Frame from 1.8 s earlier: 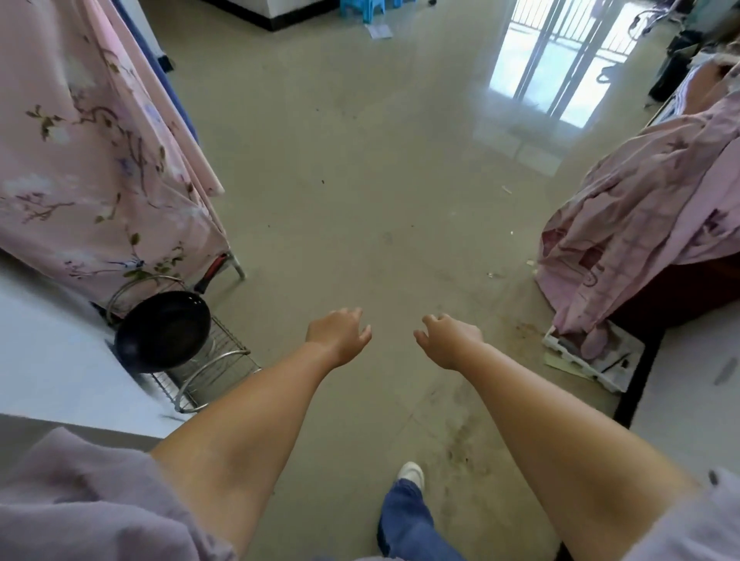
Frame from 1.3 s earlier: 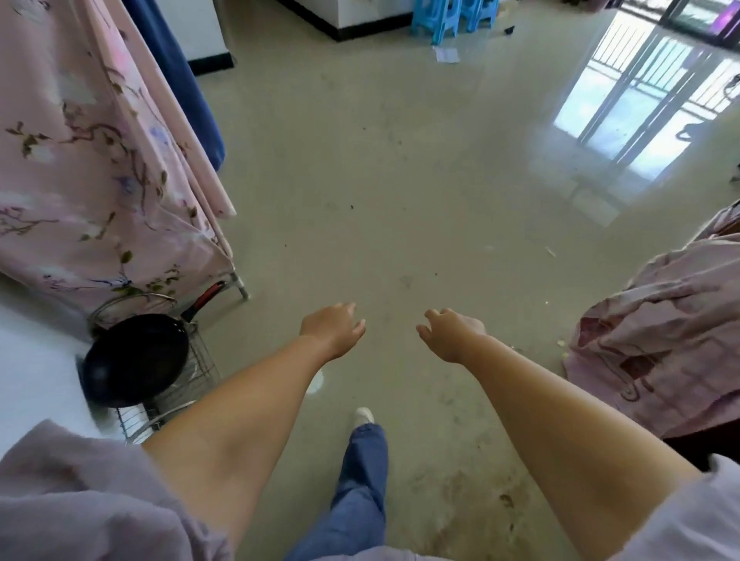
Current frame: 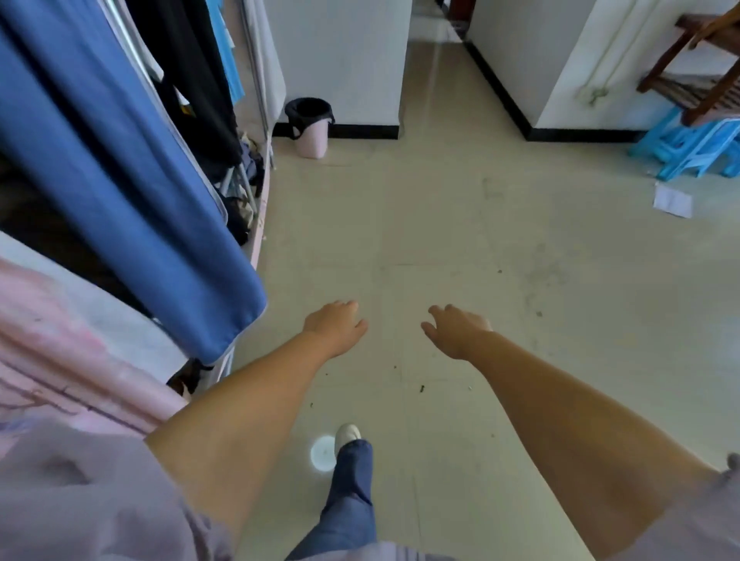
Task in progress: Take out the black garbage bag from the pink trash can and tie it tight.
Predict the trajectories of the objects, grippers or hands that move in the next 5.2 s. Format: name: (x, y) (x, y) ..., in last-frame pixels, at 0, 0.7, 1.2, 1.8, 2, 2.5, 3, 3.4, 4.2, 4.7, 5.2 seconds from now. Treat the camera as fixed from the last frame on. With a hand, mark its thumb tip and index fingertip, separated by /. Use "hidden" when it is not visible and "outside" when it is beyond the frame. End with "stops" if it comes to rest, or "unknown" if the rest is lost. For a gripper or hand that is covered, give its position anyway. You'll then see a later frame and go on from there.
left hand: (362, 318)/(351, 310) (378, 148)/(366, 155) (369, 94)/(359, 100) (341, 54)/(334, 61) (338, 47)/(333, 56) (319, 52)/(316, 60) (314, 88)/(311, 96) (301, 122)/(304, 130) (289, 129)/(289, 126) (287, 106)/(287, 105) (286, 103)/(287, 103)
right hand: (424, 318)/(432, 309) (423, 142)/(426, 145) (403, 85)/(405, 90) (372, 47)/(373, 52) (368, 41)/(369, 46) (347, 46)/(348, 53) (336, 79)/(338, 85) (333, 106)/(336, 114) (332, 111)/(332, 111) (324, 85)/(322, 86) (323, 92)/(325, 93)

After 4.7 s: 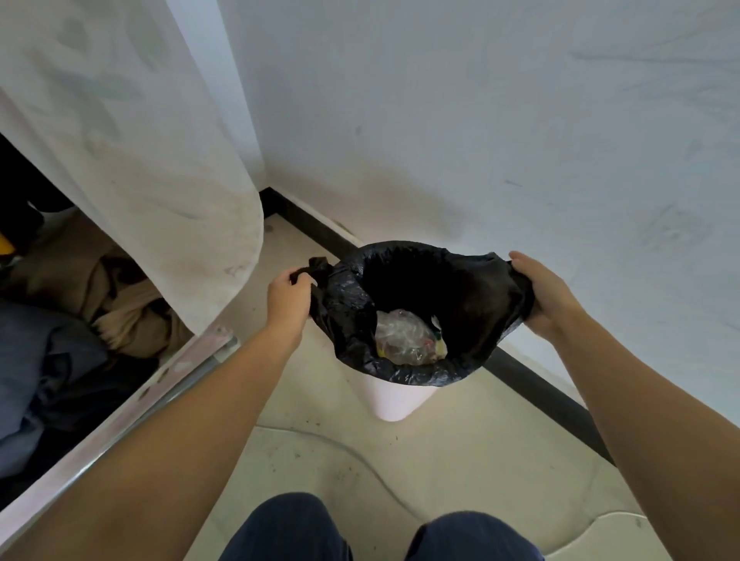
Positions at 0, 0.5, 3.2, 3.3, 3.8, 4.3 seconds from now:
black garbage bag: (414, 310) (413, 324) hidden hidden (609, 496) (564, 507)
left hand: (304, 279)/(314, 271) (321, 261)/(318, 265) unknown
right hand: (509, 260)/(503, 255) (497, 276)/(498, 284) unknown

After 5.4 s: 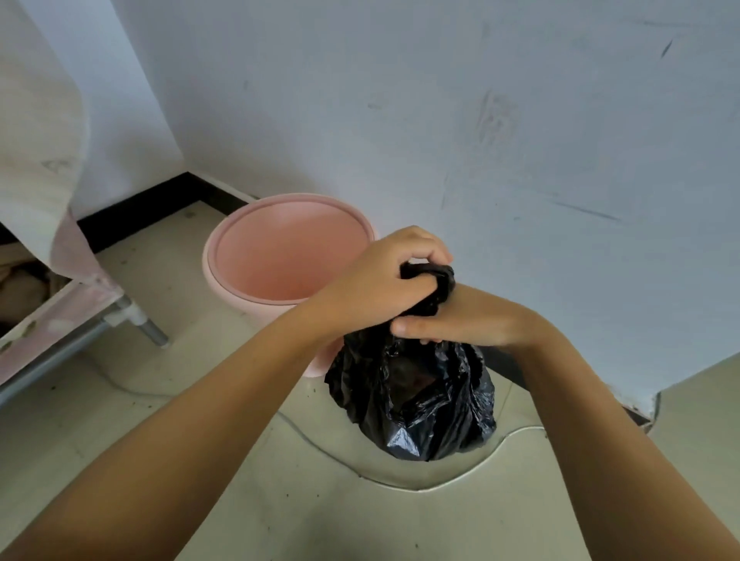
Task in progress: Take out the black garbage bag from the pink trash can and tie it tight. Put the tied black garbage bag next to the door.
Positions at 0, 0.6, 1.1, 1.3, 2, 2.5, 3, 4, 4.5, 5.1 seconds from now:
black garbage bag: (410, 382) (413, 369) (419, 377) (413, 381) (410, 390) (406, 407) (404, 401) hidden hidden hidden
left hand: (435, 275)/(452, 280) (400, 257)/(404, 258) (416, 309)/(417, 324) (412, 278)/(434, 312) (322, 345)/(314, 340) (290, 360)/(281, 360) (384, 306)/(383, 314) unknown
right hand: (383, 324)/(383, 312) (435, 278)/(419, 305) (438, 305)/(436, 299) (428, 302)/(425, 283) (532, 338)/(520, 347) (541, 366)/(533, 370) (462, 284)/(461, 297) unknown

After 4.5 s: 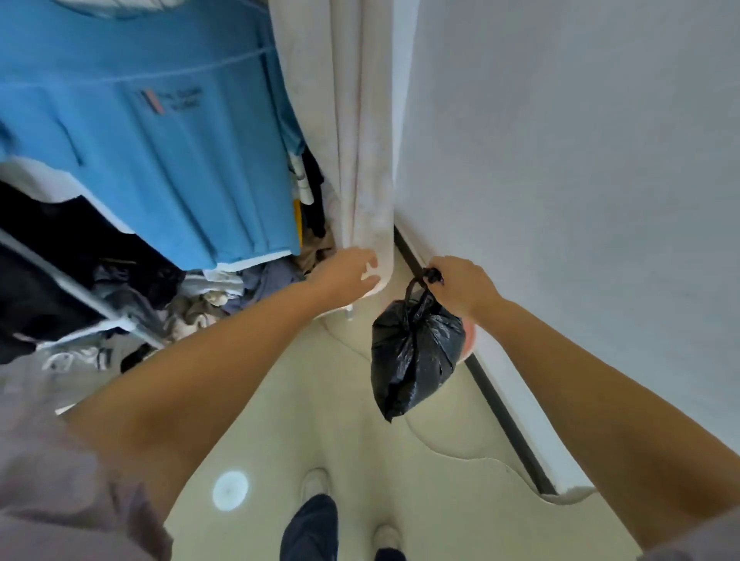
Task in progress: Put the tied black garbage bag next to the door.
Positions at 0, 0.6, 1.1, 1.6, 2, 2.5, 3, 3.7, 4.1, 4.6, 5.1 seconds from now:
black garbage bag: (414, 349) (273, 421) outside outside outside outside outside outside outside outside outside
left hand: (379, 275)/(373, 267) (143, 499)/(128, 490) outside outside outside unknown
right hand: (433, 274)/(432, 279) (234, 374)/(233, 364) outside outside outside unknown

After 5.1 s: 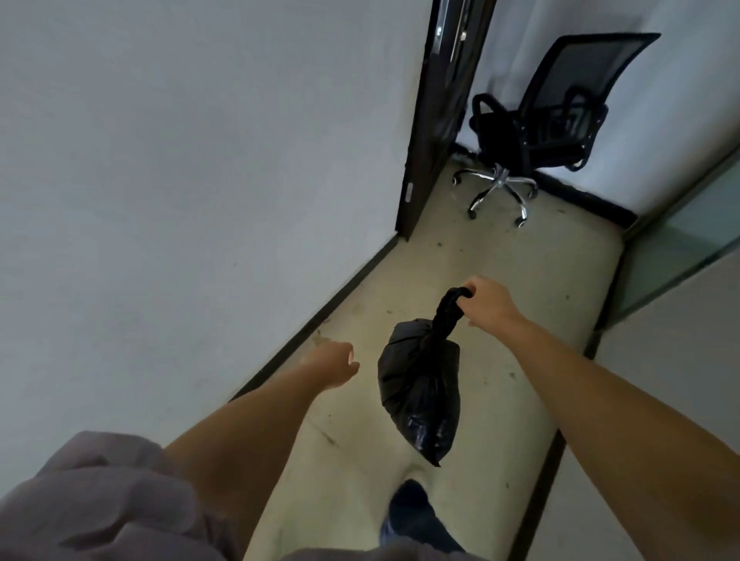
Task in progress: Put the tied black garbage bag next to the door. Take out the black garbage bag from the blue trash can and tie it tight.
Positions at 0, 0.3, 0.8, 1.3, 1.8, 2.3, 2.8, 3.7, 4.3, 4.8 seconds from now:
black garbage bag: (420, 384) (460, 308) (435, 256) (414, 259) (406, 271) (404, 271) (405, 270) (405, 270) hidden hidden
left hand: (360, 361)/(350, 355) (404, 288)/(392, 288) (391, 228)/(382, 232) (368, 222)/(366, 211) (350, 236)/(354, 215) (347, 237)/(354, 215) (376, 209)/(367, 202) (337, 244)/(325, 252) (368, 485)/(352, 506) outside
right hand: (463, 298)/(460, 298) (473, 240)/(473, 241) (451, 200)/(452, 203) (414, 215)/(413, 215) (409, 237)/(408, 233) (407, 244)/(407, 237) (414, 197)/(412, 193) (352, 197)/(337, 199) (304, 383)/(285, 393) outside

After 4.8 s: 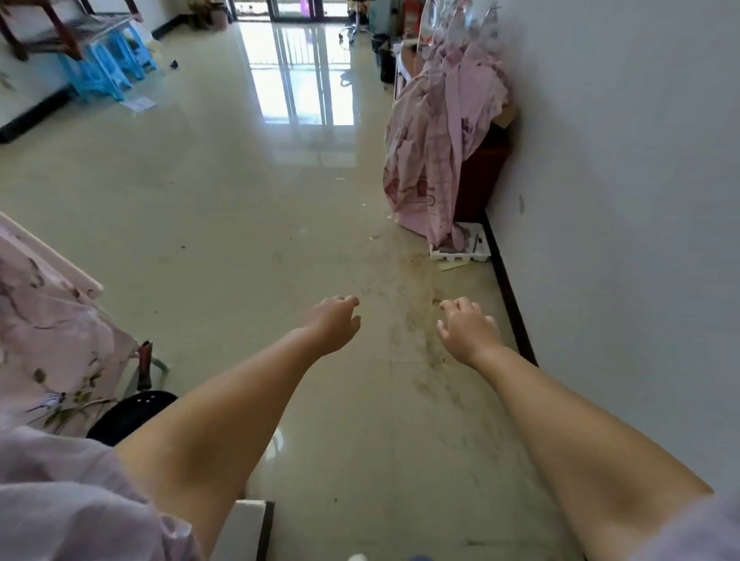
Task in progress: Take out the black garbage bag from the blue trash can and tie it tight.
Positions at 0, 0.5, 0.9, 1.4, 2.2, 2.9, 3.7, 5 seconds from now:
left hand: (358, 313)/(356, 298) (327, 196)/(324, 192) (309, 151)/(307, 150) (309, 96)/(309, 98) (319, 62)/(318, 67) (334, 20)/(333, 25) outside outside
right hand: (440, 319)/(444, 306) (385, 198)/(387, 193) (350, 151)/(352, 149) (340, 103)/(343, 104) (343, 66)/(346, 70) (355, 21)/(357, 25) outside outside

